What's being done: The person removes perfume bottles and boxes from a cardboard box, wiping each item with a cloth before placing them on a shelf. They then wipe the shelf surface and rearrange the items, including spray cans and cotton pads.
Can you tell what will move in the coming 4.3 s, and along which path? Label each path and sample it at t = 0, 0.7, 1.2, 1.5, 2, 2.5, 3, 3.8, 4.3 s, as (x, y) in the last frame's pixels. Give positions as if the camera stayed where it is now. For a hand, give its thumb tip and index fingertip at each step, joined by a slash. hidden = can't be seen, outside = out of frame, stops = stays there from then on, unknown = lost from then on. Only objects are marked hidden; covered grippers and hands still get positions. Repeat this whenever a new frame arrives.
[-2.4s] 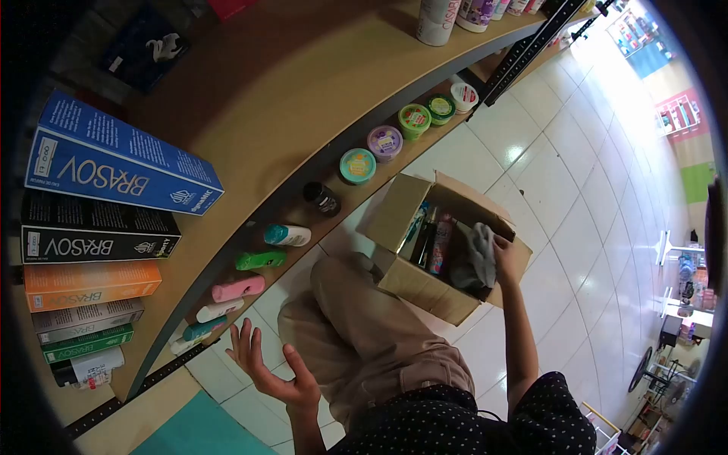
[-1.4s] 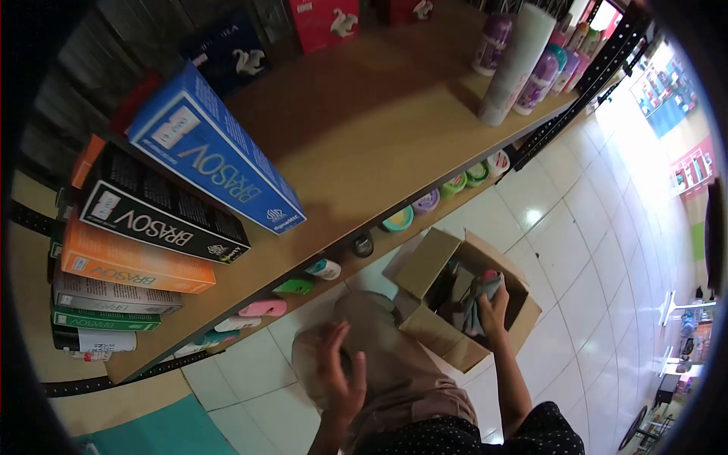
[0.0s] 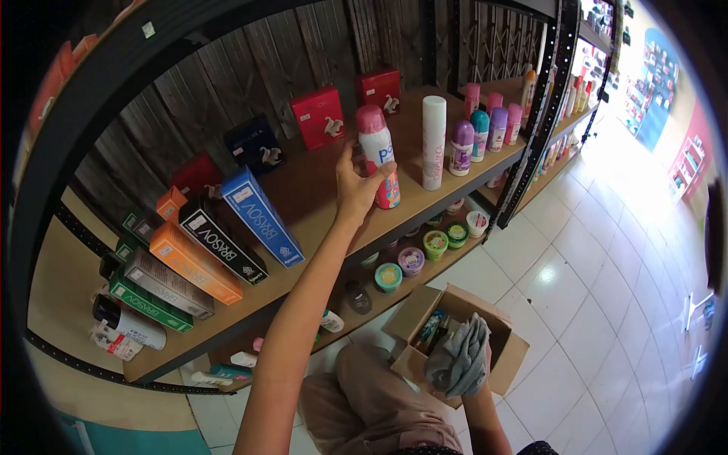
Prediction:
gray cloth: (458, 357) (480, 335) (452, 333) (446, 331) (435, 369) (367, 374) (381, 378) (423, 370) (421, 369)
black mist bottle: hidden hidden (439, 344) (442, 346) (449, 354) (347, 375) (353, 353) (355, 172) (357, 172)
left hand: (397, 166)/(366, 139) (392, 213)/(357, 179) (323, 390)/(307, 373) (320, 389)/(306, 375) (367, 359)/(360, 337) (315, 345)/(318, 327) (348, 347)/(342, 328) (367, 153)/(349, 136) (372, 171)/(357, 143)
right hand: (482, 331)/(471, 318) (513, 324)/(495, 315) (443, 333)/(453, 337) (437, 339)/(450, 340) (456, 341)/(437, 336) (364, 379)/(359, 373) (375, 390)/(370, 373) (429, 365)/(424, 362) (428, 365)/(423, 362)

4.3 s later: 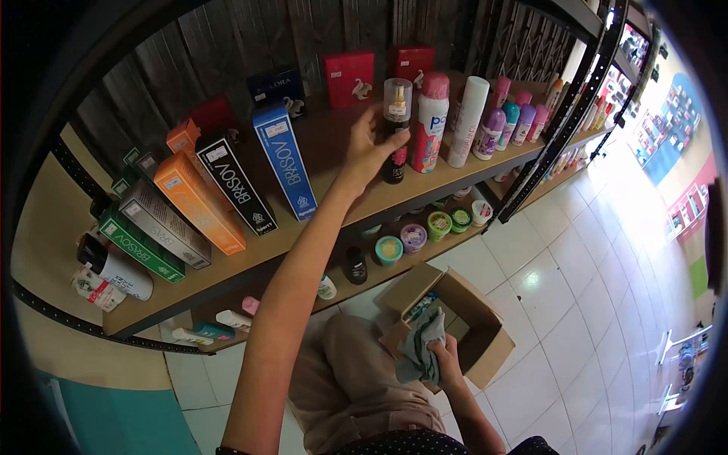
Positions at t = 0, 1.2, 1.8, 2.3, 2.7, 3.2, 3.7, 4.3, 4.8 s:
gray cloth: (421, 346) (453, 322) (449, 325) (446, 330) (378, 343) (365, 335) (403, 311) (406, 331) (406, 330)
teal mist bottle: (422, 306) (422, 306) (430, 309) (438, 311) (358, 310) (326, 327) (384, 257) (365, 140) (367, 140)
left hand: (410, 133)/(397, 105) (407, 173)/(392, 151) (344, 337)/(333, 314) (398, 351)/(384, 322) (329, 330)/(301, 314) (338, 340)/(309, 310) (398, 285)/(379, 259) (376, 148)/(362, 135) (377, 208)/(349, 178)
right hand: (429, 342)/(423, 339) (468, 305)/(452, 303) (422, 306)/(432, 312) (452, 303)/(444, 299) (392, 317)/(384, 317) (355, 355)/(359, 330) (381, 319)/(392, 300) (404, 325)/(411, 317) (405, 322)/(409, 318)

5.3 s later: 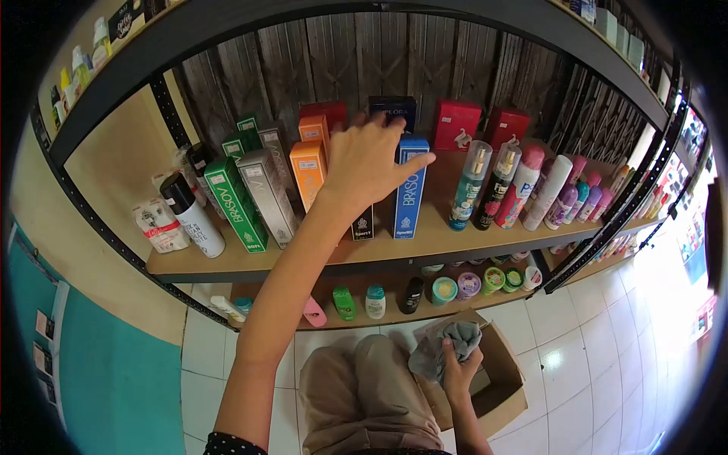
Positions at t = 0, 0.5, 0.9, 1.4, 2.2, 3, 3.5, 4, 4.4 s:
gray cloth: (444, 347) (449, 275) (409, 227) (496, 367) (488, 355) (480, 411) (473, 397) (483, 376) (425, 376)
blue Brasov box: (409, 190) (409, 190) (408, 181) (485, 347) (469, 363) stops
black Brasov box: (362, 216) (362, 209) (361, 209) (371, 228) (387, 359) (467, 365) (448, 364) stops
orange Brasov box: (309, 182) (309, 182) (309, 182) (309, 182) (309, 182) (309, 182) (309, 182) (328, 200) (443, 328)
left hand: (426, 156)/(394, 117) (428, 172)/(396, 133) (421, 154)/(393, 145) (390, 218)/(361, 177) (342, 377)/(401, 341) (394, 338)/(390, 316) (302, 245)/(285, 211) (332, 198)/(324, 163) (442, 322)/(429, 290)
right hand: (447, 339)/(450, 335) (465, 252)/(460, 245) (390, 217)/(416, 201) (483, 375)/(497, 362) (474, 367)/(485, 356) (473, 390)/(481, 393) (460, 400)/(469, 391) (483, 362)/(495, 352) (432, 381)/(448, 350)

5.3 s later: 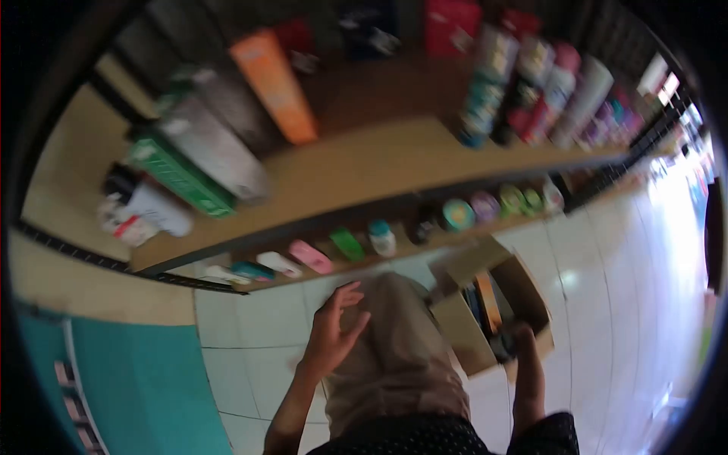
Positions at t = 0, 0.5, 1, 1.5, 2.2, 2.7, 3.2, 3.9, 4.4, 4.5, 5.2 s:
gray cloth: (504, 342) (501, 333) (463, 297) (508, 355) (501, 356) (501, 344) (502, 331) (426, 332) (403, 345) (382, 351) (357, 371)
orange Brasov box: (275, 88) (282, 94) (395, 153) (517, 290) (487, 295) stops
silver Brasov box: (214, 148) (214, 148) (214, 148) (214, 148) (214, 148) (214, 148) (230, 155) (448, 274) (492, 271) (499, 281) (479, 305)
left hand: (366, 312)/(353, 285) (266, 76)/(264, 38) (403, 136)/(411, 86) (522, 270)/(515, 239) (378, 328)/(362, 294) (174, 155)/(137, 102) (214, 155)/(199, 102) (409, 337)/(350, 270) (384, 367)/(382, 362) (375, 369)/(373, 361) (229, 258)/(181, 225)
right hand: (497, 322)/(494, 324) (496, 314)/(499, 317) (470, 322)/(492, 262) (518, 336)/(515, 328) (489, 335)/(492, 336) (481, 332)/(492, 329) (493, 306)/(514, 296) (412, 324)/(421, 304) (475, 300)/(477, 282) (495, 306)/(492, 293) (488, 313)/(492, 315)

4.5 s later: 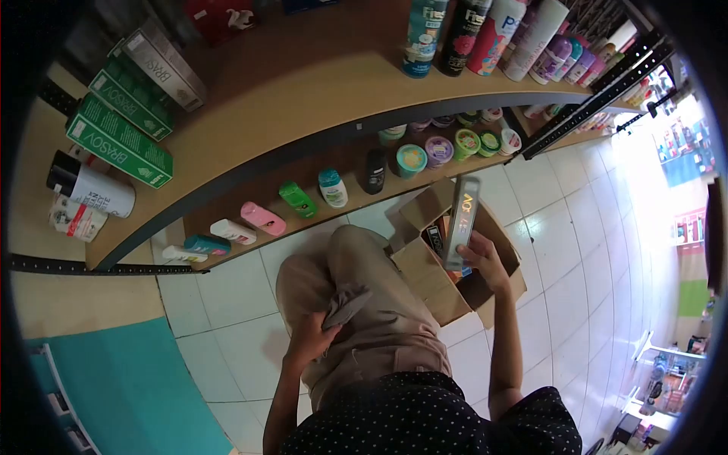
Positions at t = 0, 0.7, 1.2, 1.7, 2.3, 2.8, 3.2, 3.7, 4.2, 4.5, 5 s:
gray cloth: (347, 307) (330, 326) stops
silver Brasov box: (462, 222) (444, 251) stops
green Brasov box: (119, 142) (119, 142) (110, 160) (419, 224) (457, 249) (451, 242) (466, 236) (473, 238) stops
green Brasov box: (130, 104) (130, 104) (130, 104) (130, 104) (115, 121) (314, 247) (353, 267) (364, 265) (453, 237) (471, 240) (459, 235)
left hand: (342, 328)/(339, 320) (161, 219)/(111, 192) (100, 156)/(80, 123) (223, 88)/(171, 55) (135, 110)/(121, 119) (347, 273)/(320, 247) (371, 288)/(344, 265) (380, 284)/(346, 260) (427, 273)/(409, 245) (353, 244)/(312, 205) (160, 55)/(142, 51)
right hand: (460, 247)/(456, 234) (455, 260)/(459, 261) (427, 217)/(432, 196) (424, 260)/(430, 224) (462, 259)/(464, 258) (463, 261)/(471, 245) (467, 262)/(482, 249) (461, 250)/(474, 238) (452, 271)/(450, 253) (479, 258)/(477, 249) (473, 240)/(474, 234)

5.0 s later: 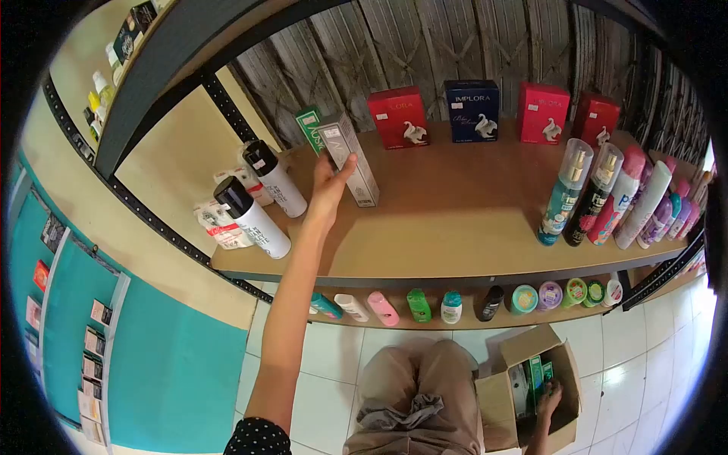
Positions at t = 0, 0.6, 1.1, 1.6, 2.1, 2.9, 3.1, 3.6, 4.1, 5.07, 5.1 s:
gray cloth: (400, 414) (400, 414) (400, 414) (400, 414) (400, 414) (400, 414) (400, 414) (424, 403) (421, 401) (423, 235) (420, 228)
silver Brasov box: (349, 162) (503, 325) (544, 381) (529, 390) (523, 384) (521, 388) (520, 389) (520, 389) hidden hidden hidden
green Brasov box: (312, 130) (312, 130) (312, 130) (323, 146) (336, 158) (478, 380) (489, 381) (535, 387) (524, 379) hidden hidden
left hand: (351, 153)/(333, 136) (518, 359)/(510, 316) (461, 323)/(458, 286) (331, 139)/(305, 136) (338, 160)/(328, 157) (477, 399)/(476, 382) (489, 404)/(487, 390) (427, 405)/(425, 385) (417, 403)/(414, 400) (268, 221)/(224, 225) (268, 219)/(223, 224)
right hand: (549, 384)/(552, 379) (490, 378)/(528, 338) (535, 398)/(546, 384) (524, 403)/(532, 395) (523, 398)/(535, 389) (503, 396)/(519, 371) (468, 415)/(498, 384) (529, 413)/(545, 394) (524, 407)/(538, 385) (431, 227)/(448, 194) (430, 221)/(445, 190)

